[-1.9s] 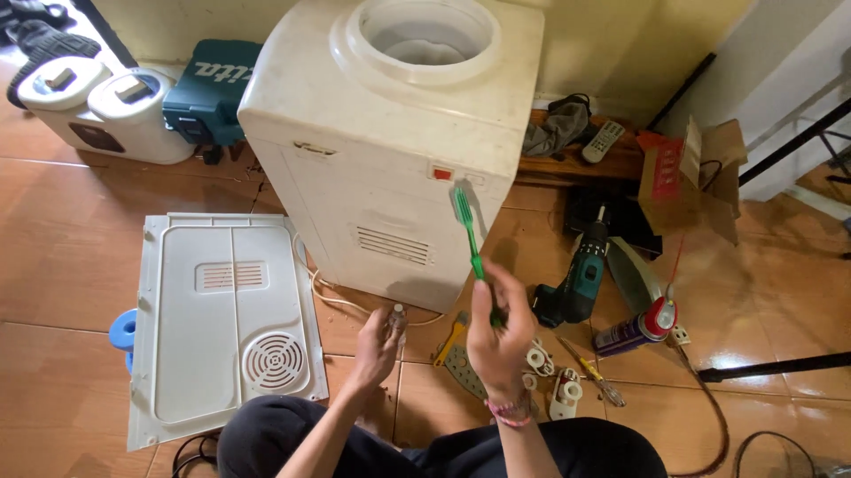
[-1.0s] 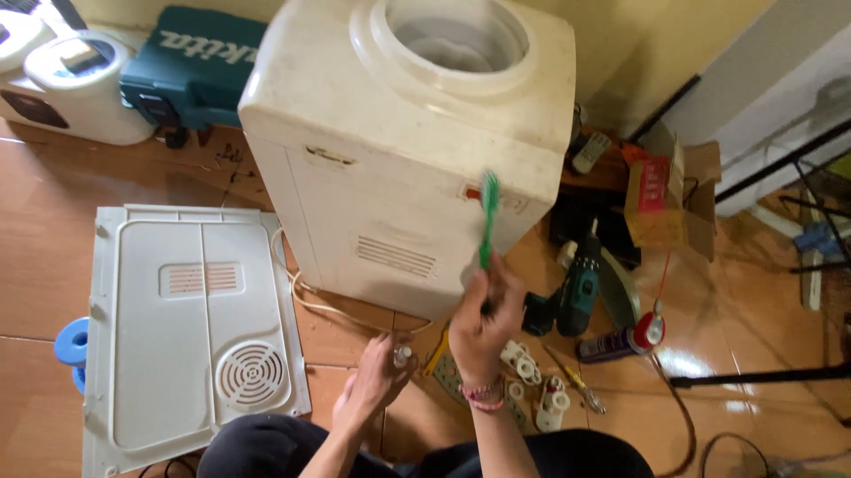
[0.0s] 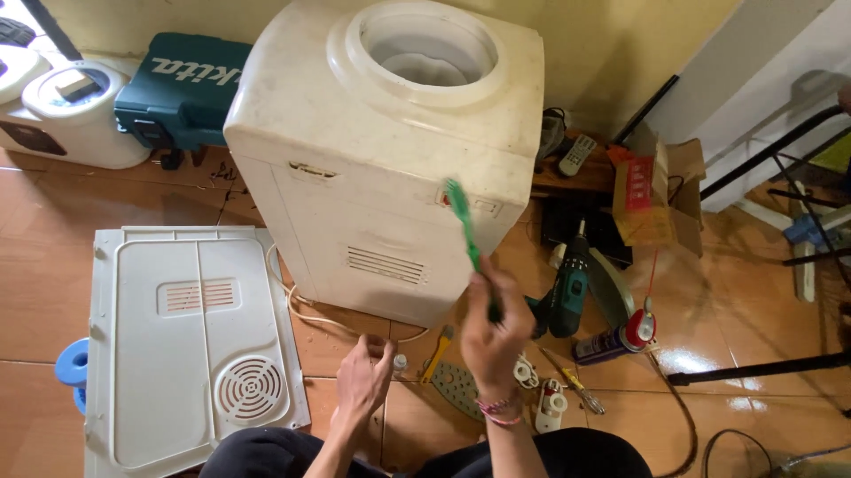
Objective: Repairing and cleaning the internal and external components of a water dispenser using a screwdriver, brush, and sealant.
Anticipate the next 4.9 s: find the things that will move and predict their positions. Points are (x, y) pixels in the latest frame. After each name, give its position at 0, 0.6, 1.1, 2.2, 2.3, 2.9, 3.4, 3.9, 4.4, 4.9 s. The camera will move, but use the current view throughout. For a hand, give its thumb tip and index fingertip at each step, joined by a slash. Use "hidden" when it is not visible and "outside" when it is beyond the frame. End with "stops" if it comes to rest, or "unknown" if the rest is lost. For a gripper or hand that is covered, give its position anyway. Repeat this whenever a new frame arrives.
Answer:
green toothbrush: (472, 248) (459, 258) (472, 256) (488, 256) (486, 254) (498, 269) (461, 268) (369, 206) (393, 207) (389, 213)
left hand: (394, 342)/(384, 350) (391, 340)/(383, 347) (393, 340)/(382, 348) (395, 344)/(384, 349) (395, 346)/(386, 349) (397, 347)/(386, 353) (397, 346)/(386, 356) (399, 347)/(392, 356) (407, 344)/(391, 355) (412, 345)/(386, 345)
right hand: (473, 280)/(479, 258) (457, 285)/(463, 265) (471, 286)/(478, 267) (482, 284)/(492, 263) (481, 285)/(489, 264) (487, 297)/(495, 278) (465, 299)/(468, 277) (409, 228)/(391, 205) (427, 230)/(410, 204) (418, 236)/(400, 210)

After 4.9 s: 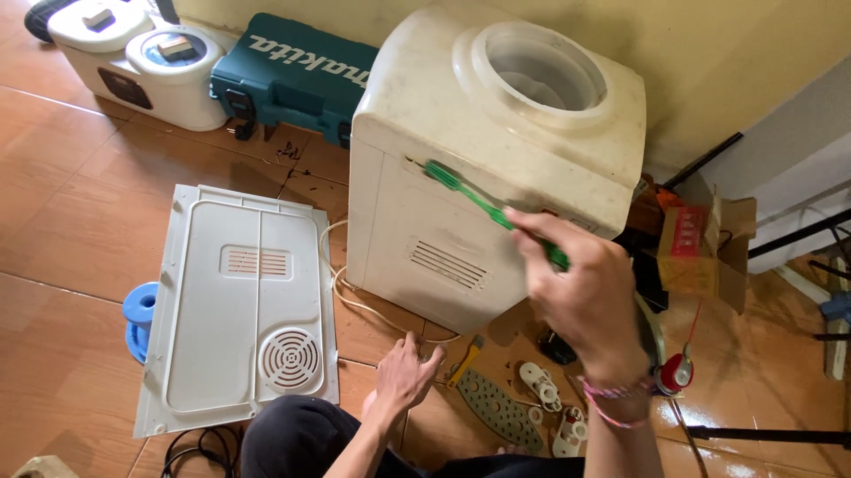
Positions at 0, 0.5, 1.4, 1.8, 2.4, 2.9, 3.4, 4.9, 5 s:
green toothbrush: (493, 212) (468, 219) (457, 204) (502, 227) (500, 205) (491, 183) (467, 191) (460, 197) (465, 199)
left hand: (443, 346)/(413, 343) (441, 347)/(413, 346) (445, 347)/(412, 347) (450, 366)/(421, 351) (436, 368)/(425, 350) (434, 367)/(423, 350) (435, 365)/(422, 349) (435, 365)/(427, 347) (435, 364)/(431, 346)
right hand: (515, 238)/(505, 211) (490, 244)/(483, 225) (473, 233)/(470, 210) (514, 247)/(511, 225) (529, 227)/(517, 211) (518, 205)/(498, 195) (493, 211)/(485, 198) (481, 216)/(473, 200) (486, 223)/(479, 201)

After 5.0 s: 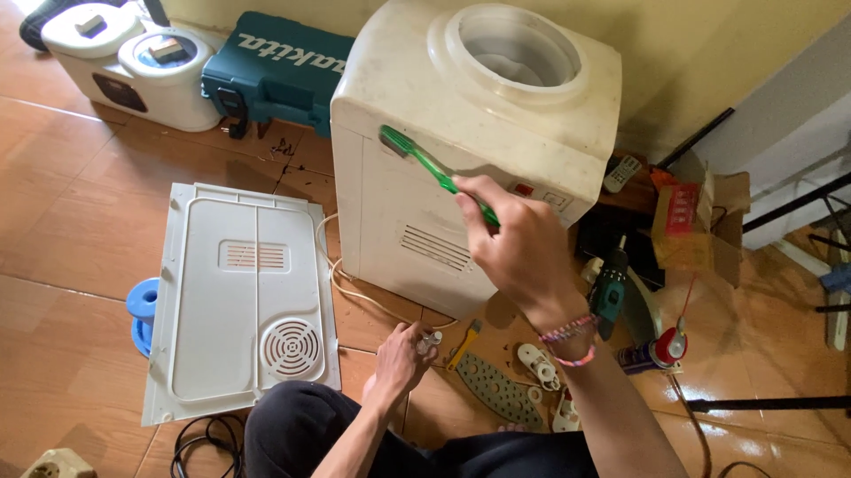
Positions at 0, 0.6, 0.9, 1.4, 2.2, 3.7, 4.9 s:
green toothbrush: (441, 178) (478, 185) (475, 196) (478, 203) (468, 269) (476, 340) (455, 341)
small clear spray bottle: (427, 343) (429, 343) (428, 339) (431, 339) (435, 335) (419, 332) (432, 290)
left hand: (432, 349)/(428, 331) (436, 346)/(427, 328) (435, 345)/(428, 328) (437, 345)/(432, 331) (442, 342)/(436, 327) (407, 296)/(429, 306) (440, 268)/(429, 309)
right hand: (463, 201)/(456, 180) (494, 210)/(489, 187) (489, 217)/(485, 199) (493, 216)/(486, 203) (482, 313)/(479, 276) (480, 359)/(475, 350) (462, 358)/(459, 346)

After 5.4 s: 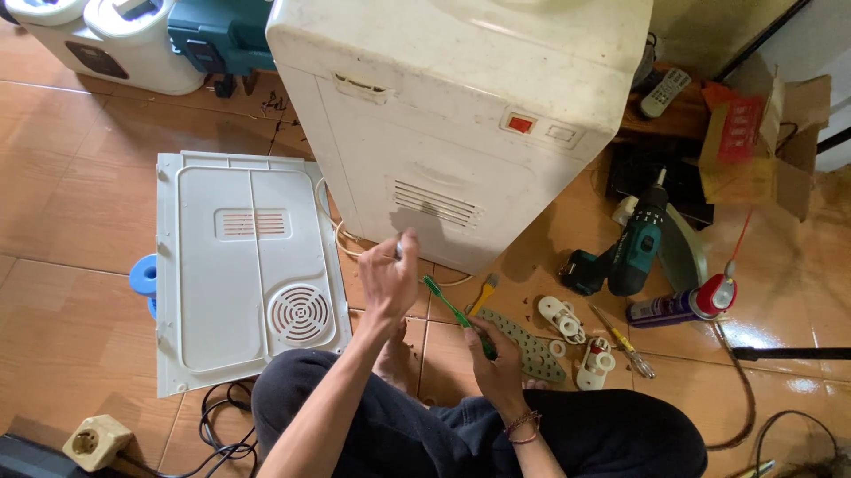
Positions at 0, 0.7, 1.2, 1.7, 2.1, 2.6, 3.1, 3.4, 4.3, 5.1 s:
green toothbrush: (459, 316) (428, 245) (444, 253) (439, 249) (444, 249) (483, 269) (450, 253) (480, 276) (470, 255) (460, 240)
small clear spray bottle: (399, 260) (379, 260) (416, 290) (419, 301) stops
left hand: (411, 233)/(405, 272) (393, 253)/(389, 242) (427, 294)/(427, 281) (442, 294)/(419, 262) (410, 253)/(401, 253) (409, 255)/(402, 254) (409, 257)/(402, 255) stops
right hand: (468, 333)/(464, 321) (440, 264)/(438, 252) (454, 271)/(454, 263) (448, 264)/(446, 252) (453, 269)/(454, 257) (495, 290)/(493, 277) (459, 272)/(458, 258) (482, 297)/(482, 282) (471, 274)/(469, 261) (467, 262)/(465, 246)

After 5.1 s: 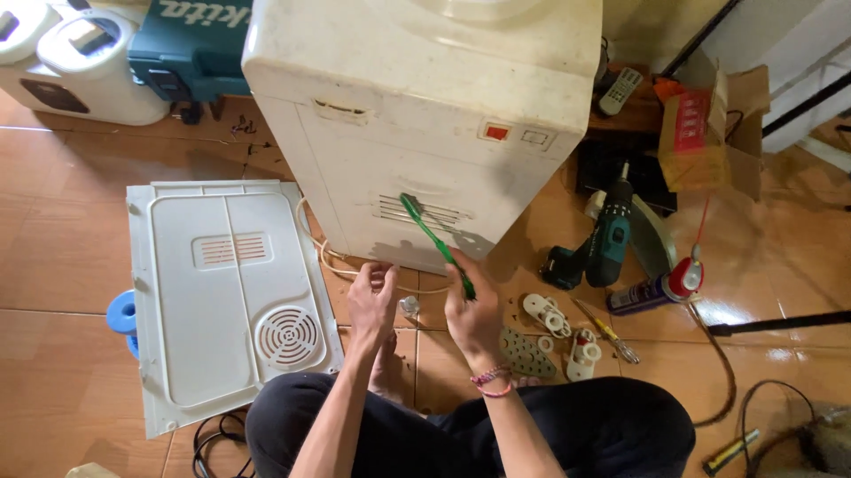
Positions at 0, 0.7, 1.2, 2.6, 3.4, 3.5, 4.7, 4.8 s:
green toothbrush: (441, 246) (444, 242) (541, 263) (561, 238) (531, 223) (541, 203) (458, 333) (456, 336)
white water dispenser: (420, 112) (420, 112) (420, 112) (480, 128) (417, 129) (413, 119) (463, 102) (463, 102)
left hand: (397, 271)/(391, 268) (397, 268)/(390, 267) (374, 255)/(369, 252) (427, 255)/(394, 251) (459, 280)/(436, 277) (478, 271)/(464, 263) (412, 352)/(420, 341) (413, 364)/(421, 357)
right hand: (450, 267)/(446, 251) (453, 267)/(449, 252) (531, 273)/(513, 296) (551, 235)/(520, 258) (520, 229)/(502, 214) (534, 203)/(495, 224) (475, 352)/(470, 360) (474, 354)/(470, 364)

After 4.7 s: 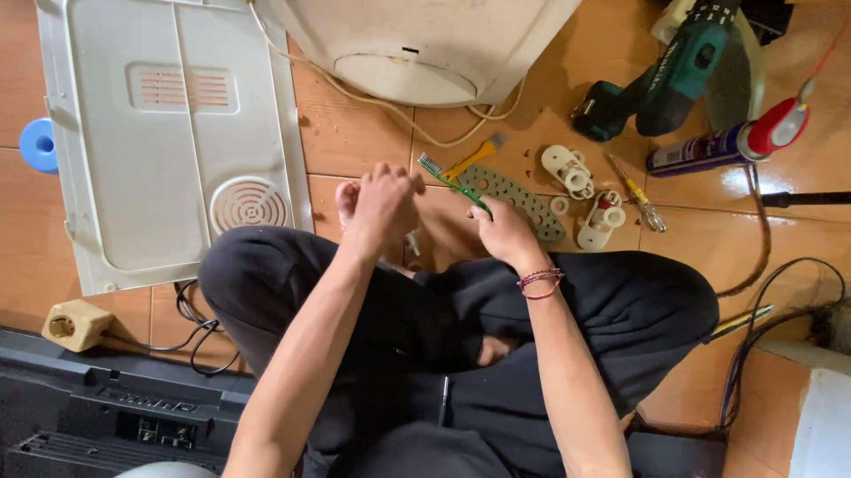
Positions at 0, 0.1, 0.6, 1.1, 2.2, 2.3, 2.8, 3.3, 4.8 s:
green toothbrush: (461, 187) (458, 191) (461, 171) (491, 166) (545, 169) (550, 169) (556, 142) (593, 102) (560, 38)
small clear spray bottle: (411, 244) (411, 244) (421, 219) (450, 183) (522, 246) (524, 238) (569, 188) (627, 114) (435, 143)
left hand: (408, 206)/(418, 194) (410, 219)/(419, 211) (412, 206)/(421, 203) (446, 179)/(448, 154) (453, 87)/(504, 149) (455, 74)/(490, 151) (497, 38)/(526, 105) outside/(564, 91) (440, 140)/(432, 117)
right hand: (478, 210)/(473, 218) (476, 213)/(472, 222) (471, 199)/(475, 201) (502, 189)/(487, 191) (552, 189)/(518, 186) (555, 189)/(520, 186) (565, 171)/(534, 195) (593, 138)/(550, 132) (555, 67)/(522, 64)

